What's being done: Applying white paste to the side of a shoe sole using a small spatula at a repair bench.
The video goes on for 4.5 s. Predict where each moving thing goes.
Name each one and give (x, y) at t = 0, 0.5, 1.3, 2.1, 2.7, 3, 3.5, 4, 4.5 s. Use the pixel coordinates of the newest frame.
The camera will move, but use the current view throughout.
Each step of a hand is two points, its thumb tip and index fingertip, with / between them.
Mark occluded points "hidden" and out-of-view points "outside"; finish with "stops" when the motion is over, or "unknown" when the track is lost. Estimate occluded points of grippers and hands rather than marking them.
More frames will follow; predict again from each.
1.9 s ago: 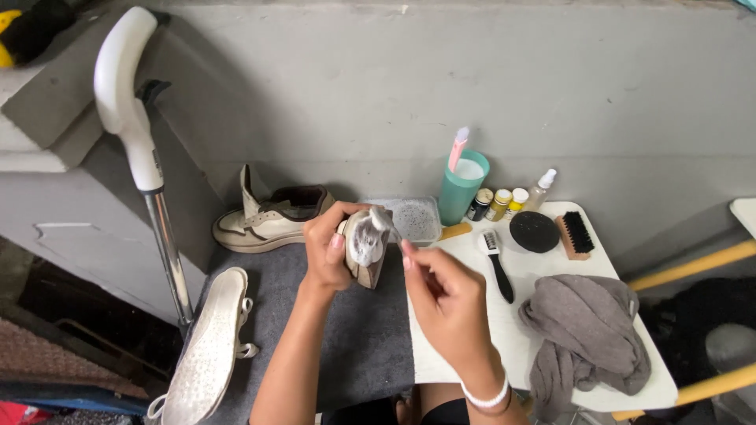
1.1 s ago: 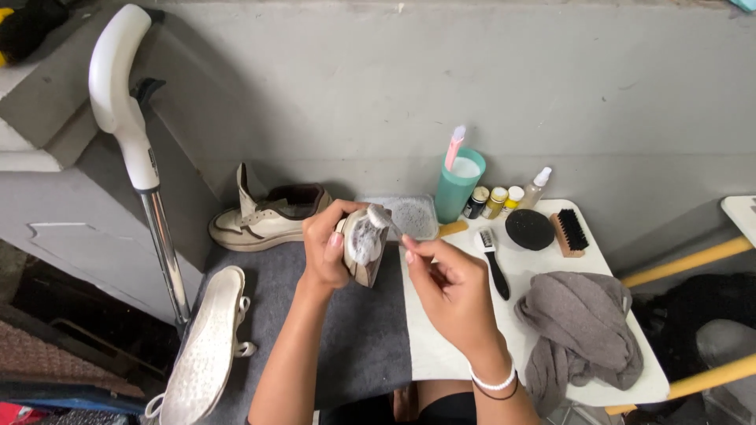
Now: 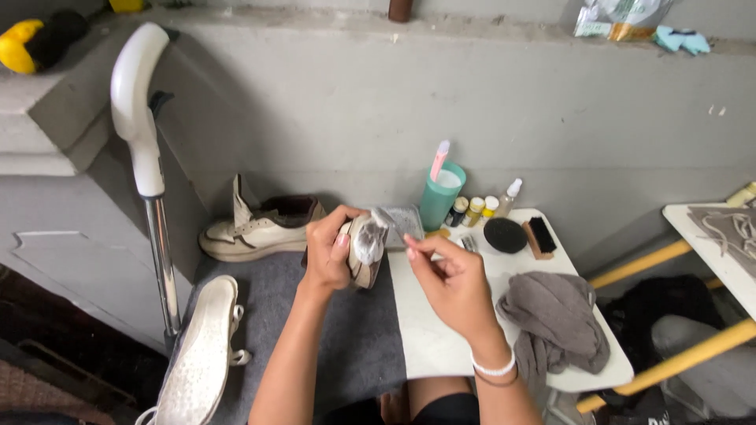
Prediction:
small clear spatula-like brush: (400, 233) (396, 251) (398, 244) (388, 260) (400, 246) (389, 251) (389, 249) (397, 233) (386, 261)
right hand: (412, 255)/(405, 254) (408, 267)/(402, 267) (412, 258)/(405, 260) (400, 273)/(400, 281) (411, 262)/(409, 272) (401, 265)/(399, 272) (401, 260)/(399, 270) (412, 253)/(407, 253) (399, 273)/(396, 274)

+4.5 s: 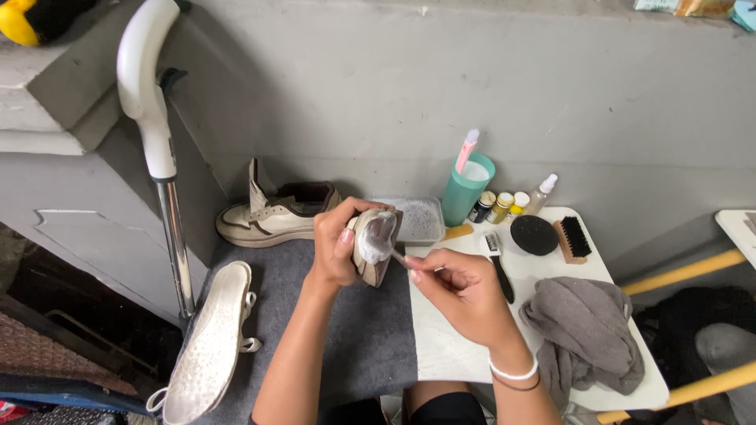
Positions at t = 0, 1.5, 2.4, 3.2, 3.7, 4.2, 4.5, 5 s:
small clear spatula-like brush: (400, 257) (415, 231) (409, 237) (412, 234) (409, 242) (398, 259) (414, 232) (409, 242)
right hand: (413, 271)/(410, 272) (430, 254)/(422, 253) (417, 260)/(411, 264) (424, 254)/(417, 262) (415, 263)/(414, 273) (406, 275)/(408, 283) (425, 252)/(418, 259) (413, 259)/(412, 270)

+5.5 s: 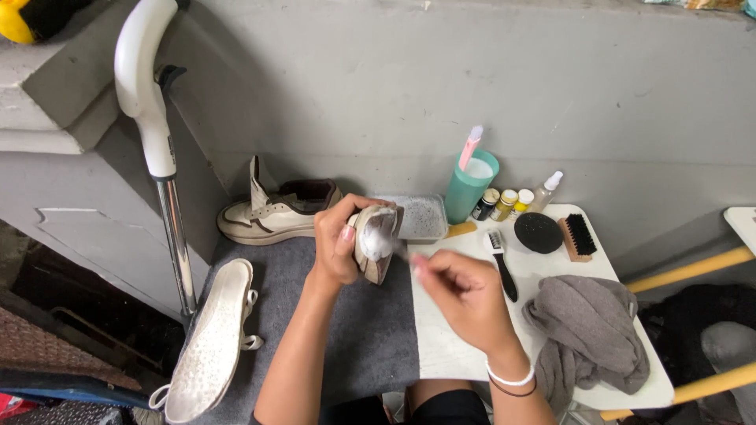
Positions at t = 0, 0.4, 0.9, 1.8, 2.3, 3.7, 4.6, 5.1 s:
small clear spatula-like brush: (405, 254) (408, 252) (414, 238) (410, 235) (411, 214) (412, 216) (411, 226) (409, 225)
right hand: (418, 272)/(425, 290) (421, 272)/(421, 284) (427, 256)/(422, 263) (424, 248)/(427, 260) (431, 225)/(429, 235) (433, 227)/(423, 228) (429, 235)/(434, 245) (428, 234)/(430, 244)

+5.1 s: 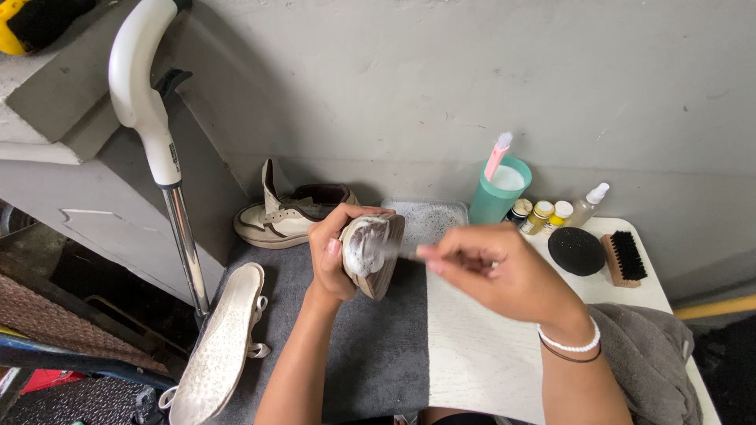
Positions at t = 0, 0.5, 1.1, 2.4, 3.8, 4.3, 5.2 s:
small clear spatula-like brush: (411, 253) (408, 254) (416, 232) (404, 256) (405, 259) (402, 248) (404, 274)
right hand: (431, 265)/(433, 277) (429, 262)/(428, 270) (435, 248)/(431, 253) (425, 263)/(431, 277) (429, 267)/(431, 280) (425, 258)/(427, 270) (424, 278)/(423, 287)

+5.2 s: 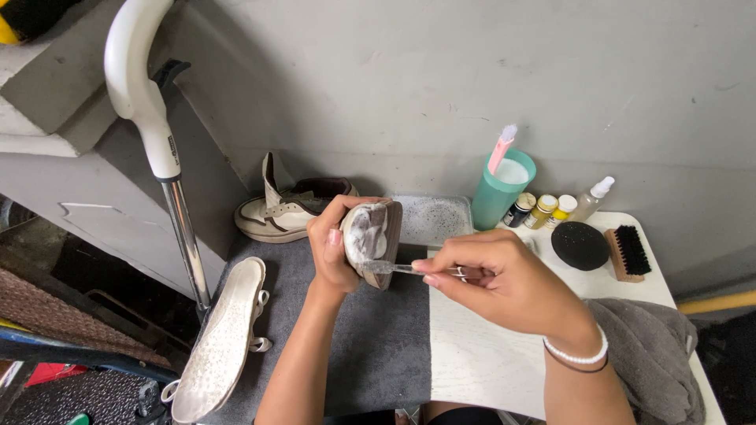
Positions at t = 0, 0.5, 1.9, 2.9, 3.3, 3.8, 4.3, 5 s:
small clear spatula-like brush: (408, 269) (413, 238) (413, 239) (422, 229) (423, 228) (422, 227) (415, 236) (421, 221)
right hand: (428, 273)/(426, 282) (435, 251)/(437, 263) (432, 249)/(431, 258) (443, 242)/(443, 257) (445, 245)/(441, 257) (442, 240)/(440, 253) (434, 247)/(434, 257) (443, 237)/(437, 248)

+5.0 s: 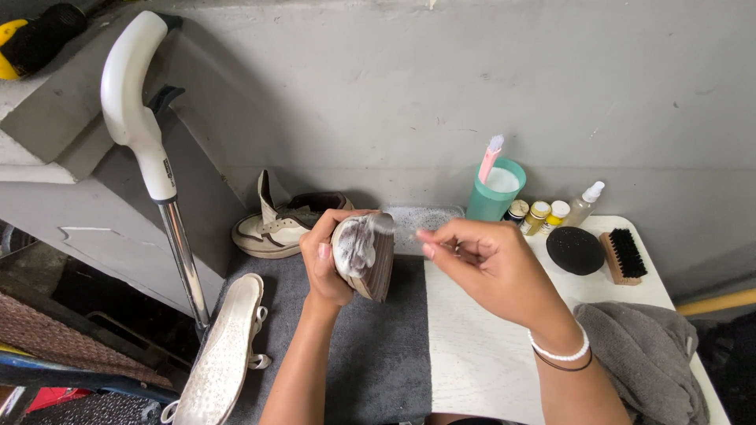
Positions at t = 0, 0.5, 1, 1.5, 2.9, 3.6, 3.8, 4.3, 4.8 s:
small clear spatula-like brush: (410, 233) (406, 246) (399, 269) (408, 236) (406, 251) (411, 242) (410, 240) (399, 272) (409, 243)
right hand: (433, 248)/(427, 259) (424, 256)/(423, 269) (419, 278)/(419, 289) (431, 254)/(427, 260) (428, 263)/(423, 273) (431, 253)/(429, 268) (431, 253)/(427, 267) (415, 282)/(410, 280) (424, 257)/(427, 266)

